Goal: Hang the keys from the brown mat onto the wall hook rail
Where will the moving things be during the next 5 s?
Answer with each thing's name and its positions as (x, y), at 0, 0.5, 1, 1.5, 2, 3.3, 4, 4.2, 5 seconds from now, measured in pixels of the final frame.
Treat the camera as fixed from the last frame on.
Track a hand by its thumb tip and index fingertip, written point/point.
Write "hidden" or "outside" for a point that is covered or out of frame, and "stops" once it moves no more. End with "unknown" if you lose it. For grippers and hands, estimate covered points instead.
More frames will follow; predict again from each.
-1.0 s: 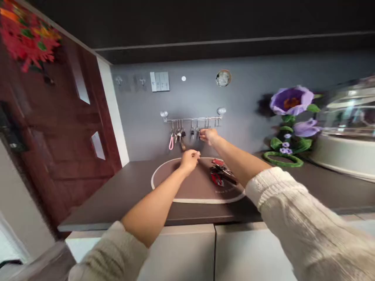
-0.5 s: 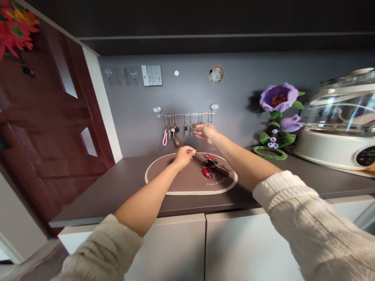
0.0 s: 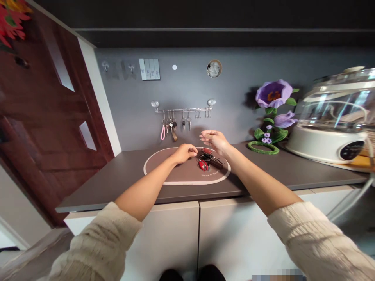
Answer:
keys with bright red fob: (203, 165) (203, 165) (203, 165) (200, 160) (196, 151) (196, 142) (200, 125) (199, 123) (198, 127)
left hand: (197, 154)/(198, 154) (198, 160)/(201, 160) (199, 158)/(199, 159) (198, 152)/(196, 151) (196, 142)/(194, 142) (195, 136)/(194, 137) (194, 139)/(194, 142) stops
right hand: (203, 134)/(202, 133) (205, 141)/(206, 141) (204, 144)/(205, 144) (202, 145)/(203, 145) (199, 146)/(197, 145) (198, 134)/(200, 137) (201, 119)/(200, 119) (200, 117)/(199, 117) (198, 120)/(198, 121)

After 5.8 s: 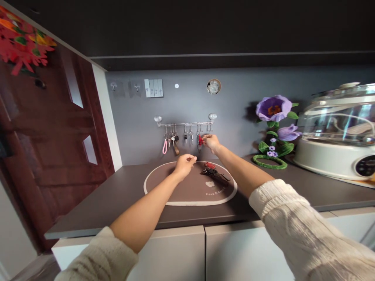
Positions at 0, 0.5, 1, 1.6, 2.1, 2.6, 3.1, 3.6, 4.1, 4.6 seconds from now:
black keys with brown leather strap: (215, 175) (215, 175) (215, 175) (210, 177) (202, 174) (203, 172) (202, 168) (201, 168) (202, 166) (204, 165)
left hand: (197, 157)/(196, 161) (203, 165)/(204, 165) (204, 173)/(204, 173) (199, 165)/(200, 166) (193, 156)/(194, 157) (198, 156)/(197, 158) (195, 155)/(196, 157) (192, 151)/(193, 153) (198, 151)/(198, 154) (198, 150)/(197, 151)
right hand: (203, 139)/(202, 138) (211, 147)/(210, 145) (213, 157)/(211, 156) (210, 158)/(209, 157) (206, 156)/(206, 158) (202, 164)/(203, 159) (205, 157)/(204, 158) (204, 159)/(201, 157) (203, 157)/(202, 155) (206, 149)/(205, 151)

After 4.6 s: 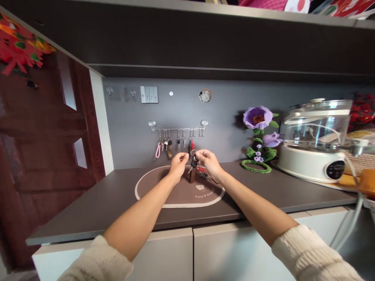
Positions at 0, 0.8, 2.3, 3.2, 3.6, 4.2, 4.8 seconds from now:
black keys with brown leather strap: (193, 168) (198, 145) (195, 146) stops
keys with metal clip: (206, 177) (206, 177) (206, 177) (206, 177) (201, 175) (200, 174) (200, 169)
left hand: (189, 154)/(189, 155) (187, 158)/(188, 161) (186, 159)/(188, 162) (190, 167)/(192, 168) (189, 169)/(191, 169) (190, 168)/(191, 168) (191, 166)/(193, 168)
right hand: (197, 153)/(196, 155) (198, 135)/(198, 135) (198, 140)/(198, 141) (200, 169)/(202, 168) (199, 174)/(200, 174) (198, 167)/(199, 168) (200, 160)/(201, 160)

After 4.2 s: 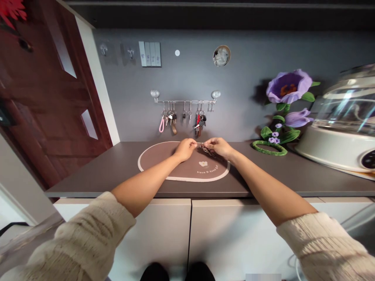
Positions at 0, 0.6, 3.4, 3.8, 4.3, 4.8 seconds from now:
keys with metal clip: (206, 150) (205, 145) (208, 124) stops
right hand: (204, 145)/(205, 146) (207, 137)/(208, 137) (212, 120)/(212, 119) (210, 129)/(210, 128) (204, 150)/(209, 149) (202, 143)/(207, 147)

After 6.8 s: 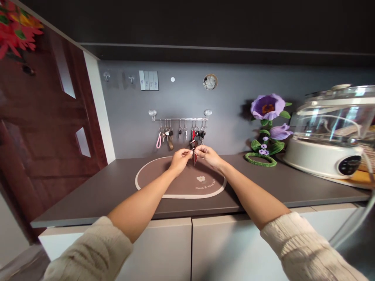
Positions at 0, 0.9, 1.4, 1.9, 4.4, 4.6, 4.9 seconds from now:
keys with bright red fob: (193, 135) (193, 135) (193, 135) (193, 135) (193, 134) (197, 133) (200, 129)
black keys with brown leather strap: (197, 137) (197, 137) (197, 137) (197, 137) (197, 134) (199, 133) (203, 129)
keys with metal clip: (202, 137) (202, 137) (202, 137) (202, 137) (201, 132) (203, 131) (207, 127)
key with reddish-brown tag: (195, 156) (210, 131) (209, 131) (208, 134) hidden hidden hidden
keys with pink loop: (159, 140) (159, 140) (159, 140) (159, 140) (164, 132) (164, 132) (159, 128)
left hand: (193, 152)/(193, 153) (191, 155)/(192, 160) (191, 155)/(192, 160) (190, 155)/(191, 159) (177, 132)/(165, 131) (175, 132)/(167, 131) (171, 129)/(164, 127)
right hand: (195, 151)/(196, 153) (210, 127)/(210, 126) (208, 128)/(208, 126) (209, 134)/(207, 131) (189, 134)/(209, 128) (193, 134)/(207, 127) (197, 130)/(209, 122)

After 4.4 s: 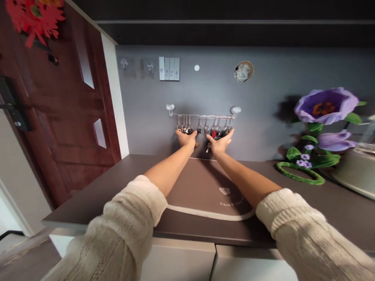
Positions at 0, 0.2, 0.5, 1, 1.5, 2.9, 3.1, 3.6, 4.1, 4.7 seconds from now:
keys with bright red fob: (213, 134) (218, 134) (224, 130) (227, 117) (213, 179) stops
black keys with brown leather strap: (219, 135) (222, 134) (228, 130) (232, 117) (228, 186) (226, 190) stops
keys with metal clip: (224, 133) (226, 133) (232, 128) (233, 154) (234, 185) hidden hidden hidden hidden hidden
keys with pink loop: (181, 130) (181, 131) (176, 126) hidden hidden hidden (173, 177) stops
keys with tan fob: (190, 133) (190, 135) (188, 135) (184, 123) (172, 183) (170, 186) stops
left hand: (195, 131)/(182, 129) (194, 131)/(185, 129) (190, 127)/(181, 125) (189, 116)/(184, 117) (191, 176)/(181, 176) (189, 163)/(184, 157) (195, 169)/(189, 163) (167, 145)/(165, 172) (176, 139)/(170, 162) (178, 152)/(178, 152)
right hand: (209, 135)/(234, 129) (214, 135)/(232, 128) (220, 131)/(235, 123) (222, 119)/(232, 111) (210, 172)/(216, 163) (198, 173)/(207, 177) (207, 187)/(207, 181) (242, 148)/(239, 177) (231, 138)/(226, 165) (193, 157)/(192, 154)

